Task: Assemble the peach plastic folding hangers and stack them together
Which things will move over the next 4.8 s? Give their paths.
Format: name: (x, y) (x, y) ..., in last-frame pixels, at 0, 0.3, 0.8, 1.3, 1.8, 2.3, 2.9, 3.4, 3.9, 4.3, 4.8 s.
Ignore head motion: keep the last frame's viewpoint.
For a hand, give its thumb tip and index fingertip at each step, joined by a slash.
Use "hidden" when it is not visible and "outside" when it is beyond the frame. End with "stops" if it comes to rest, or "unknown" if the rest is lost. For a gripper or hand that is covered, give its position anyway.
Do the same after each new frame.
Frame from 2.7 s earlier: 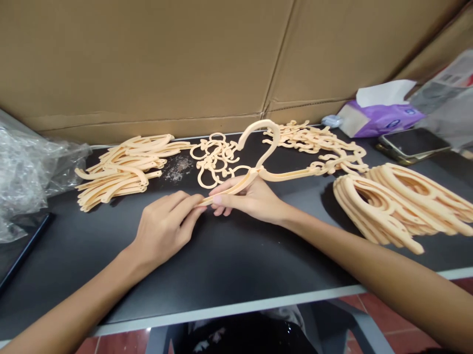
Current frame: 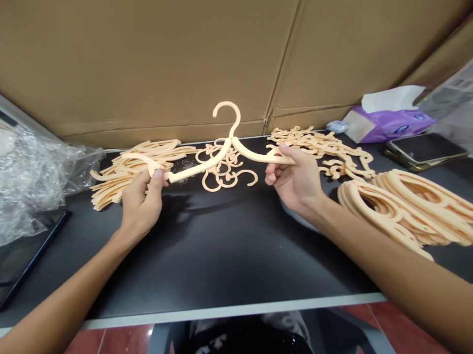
peach folding hanger: (231, 142) (222, 155) (217, 159) (218, 158) (222, 167) (224, 186) (221, 229) (217, 234) (216, 234) (214, 227) (217, 217)
left hand: (159, 173)/(167, 184) (184, 190)/(185, 185) (197, 202)/(194, 186) (191, 196)/(188, 177) (181, 187)/(178, 191) (182, 186)/(183, 190) (210, 211)/(209, 223) (216, 231)/(216, 198) (228, 269)/(223, 206) (211, 243)/(223, 207) (210, 226)/(208, 196)
right hand: (278, 147)/(277, 158) (270, 151)/(267, 164) (265, 153)/(264, 167) (265, 155)/(264, 167) (265, 159)/(270, 169) (255, 162)/(268, 174) (222, 212)/(231, 210) (220, 214)/(224, 200) (230, 200)/(232, 196) (228, 210)/(225, 201) (226, 234)/(221, 208)

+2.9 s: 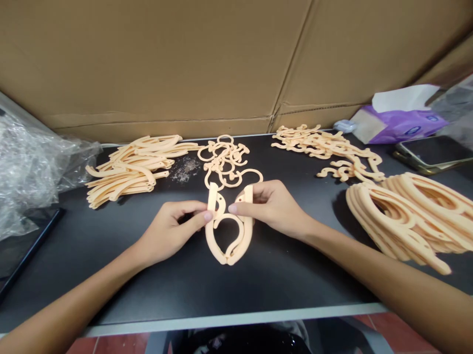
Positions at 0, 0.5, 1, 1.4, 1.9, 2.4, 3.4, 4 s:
peach folding hanger: (228, 234) (223, 238) (222, 239) (221, 231) (222, 219) (413, 210) (401, 211) (403, 214)
left hand: (214, 212)/(213, 224) (219, 233)/(220, 198) (232, 274)/(227, 206) (214, 246)/(228, 208) (213, 228)/(211, 196) (184, 217)/(185, 240) (185, 225)/(188, 243) (183, 229)/(184, 244)
right hand: (228, 214)/(236, 212) (224, 216)/(228, 200) (235, 201)/(237, 196) (233, 211)/(230, 202) (230, 236)/(224, 209) (410, 229)/(430, 207) (389, 217)/(406, 216) (259, 243)/(257, 244)

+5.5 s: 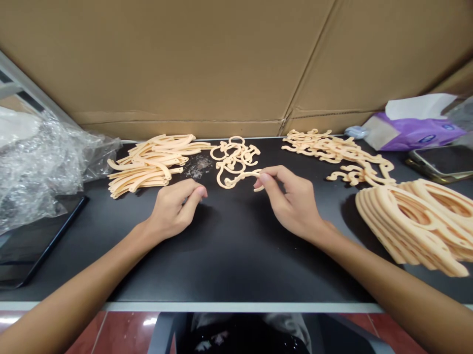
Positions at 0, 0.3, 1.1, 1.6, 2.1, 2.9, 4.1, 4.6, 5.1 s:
peach plastic hanger hook: (248, 177) (247, 179) (247, 182) (251, 177) (263, 172) hidden (235, 184) (208, 164) (209, 212)
peach plastic hanger arm: hidden hidden hidden (198, 148) (216, 174) (242, 206) (274, 179) (269, 170) (237, 204)
left hand: (201, 189)/(204, 200) (177, 190)/(192, 190) (179, 171)/(171, 166) (175, 164)/(181, 151) (195, 178)/(205, 175) (221, 203)/(227, 205) (222, 203)/(220, 205) (216, 195)/(214, 192) (219, 208)/(219, 205)
right hand: (263, 177)/(259, 185) (260, 176)/(258, 190) (259, 177)/(257, 190) (262, 173)/(260, 187) (275, 161)/(268, 167) (239, 211)/(233, 211) (272, 182)/(260, 184) (261, 183)/(258, 184) (242, 207)/(241, 206)

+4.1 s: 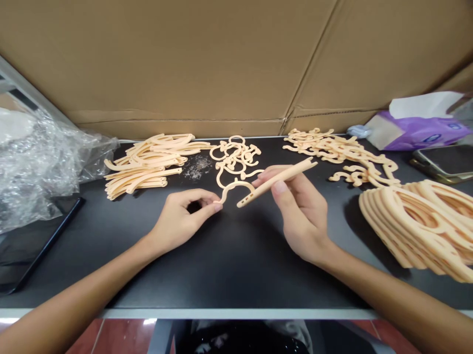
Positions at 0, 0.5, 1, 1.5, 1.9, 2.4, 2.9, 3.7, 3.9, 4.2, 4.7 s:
peach plastic hanger hook: (235, 186) (207, 165) (207, 215) (209, 227) (220, 222) (223, 220) (225, 223) (225, 226) (222, 214) (220, 209) (220, 204)
peach plastic hanger arm: (276, 181) (271, 172) (237, 206) (258, 203) (256, 207) (255, 210) (254, 211) (253, 213) (253, 215) stops
left hand: (222, 205)/(219, 207) (215, 197)/(212, 194) (219, 210)/(218, 208) (223, 221)/(230, 221) (227, 225)/(233, 227) (229, 230)/(237, 231) (227, 232)/(237, 233) (227, 228)/(236, 230) (227, 225)/(233, 226) (227, 223)/(231, 224) (227, 220)/(228, 222)
right hand: (273, 185)/(261, 187) (262, 185)/(259, 186) (242, 209)/(241, 208) (255, 208)/(242, 207) (251, 212)/(242, 213) (253, 212)/(244, 216) (253, 212)/(245, 219) (248, 214)/(242, 219) (248, 214)/(243, 218) (245, 215)/(242, 220) (242, 214)/(241, 221)

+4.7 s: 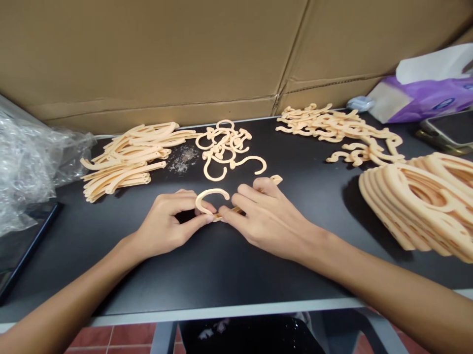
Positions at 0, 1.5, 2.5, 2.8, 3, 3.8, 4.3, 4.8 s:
peach plastic hanger hook: (206, 199) (174, 177) (175, 162) (178, 167) (175, 163) (185, 185) (174, 167) (173, 171)
peach plastic hanger arm: (239, 207) (162, 211) (110, 213) (111, 215) (108, 214) (119, 231) (114, 235) (118, 231)
peach plastic hanger arm: hidden hidden hidden hidden hidden (145, 180) (189, 209) (192, 202)
left hand: (214, 215)/(216, 217) (196, 206)/(203, 204) (179, 181)/(179, 185) (182, 183)/(184, 184) (175, 178)/(175, 178) (190, 191)/(194, 183) (184, 187)/(183, 194) (184, 186)/(187, 191)
right hand: (230, 208)/(232, 214) (238, 188)/(240, 183) (238, 191)/(238, 188) (237, 191)/(238, 188) (238, 193)/(237, 189) (237, 194)/(236, 190) (214, 242)/(199, 220) (210, 242)/(203, 216)

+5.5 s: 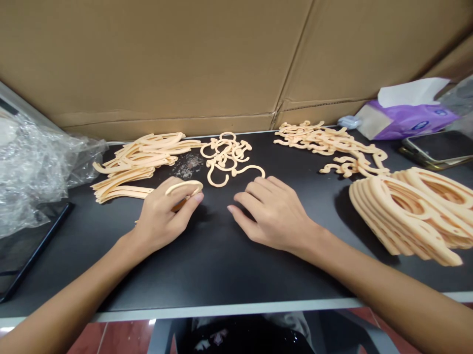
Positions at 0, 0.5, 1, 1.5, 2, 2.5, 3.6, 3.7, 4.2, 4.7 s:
peach plastic hanger hook: (185, 185) (192, 187) (197, 211) (198, 176) (211, 187) (213, 211) (205, 218) (208, 217) (225, 219) (223, 218)
peach plastic hanger arm: (137, 222) (146, 216) (176, 213) (183, 204) (190, 210) hidden (164, 198) stops
peach plastic hanger arm: (263, 233) (318, 257) (238, 205) (238, 203) (232, 203) (249, 205) stops
left hand: (197, 194)/(199, 199) (202, 201)/(203, 204) (204, 211)/(202, 214) (203, 198)/(202, 195) (209, 210)/(211, 206) (208, 218)/(219, 215) (208, 218)/(223, 211) (209, 216)/(221, 210) (210, 219)/(220, 215) (212, 219)/(220, 220)
right hand: (234, 205)/(241, 207) (255, 205)/(271, 213) (250, 211)/(242, 211) (243, 204)/(244, 209) (240, 205)/(235, 205) (240, 208)/(235, 206) (245, 211)/(239, 212) (244, 210)/(238, 211) (244, 210)/(239, 211) (244, 207)/(235, 207)

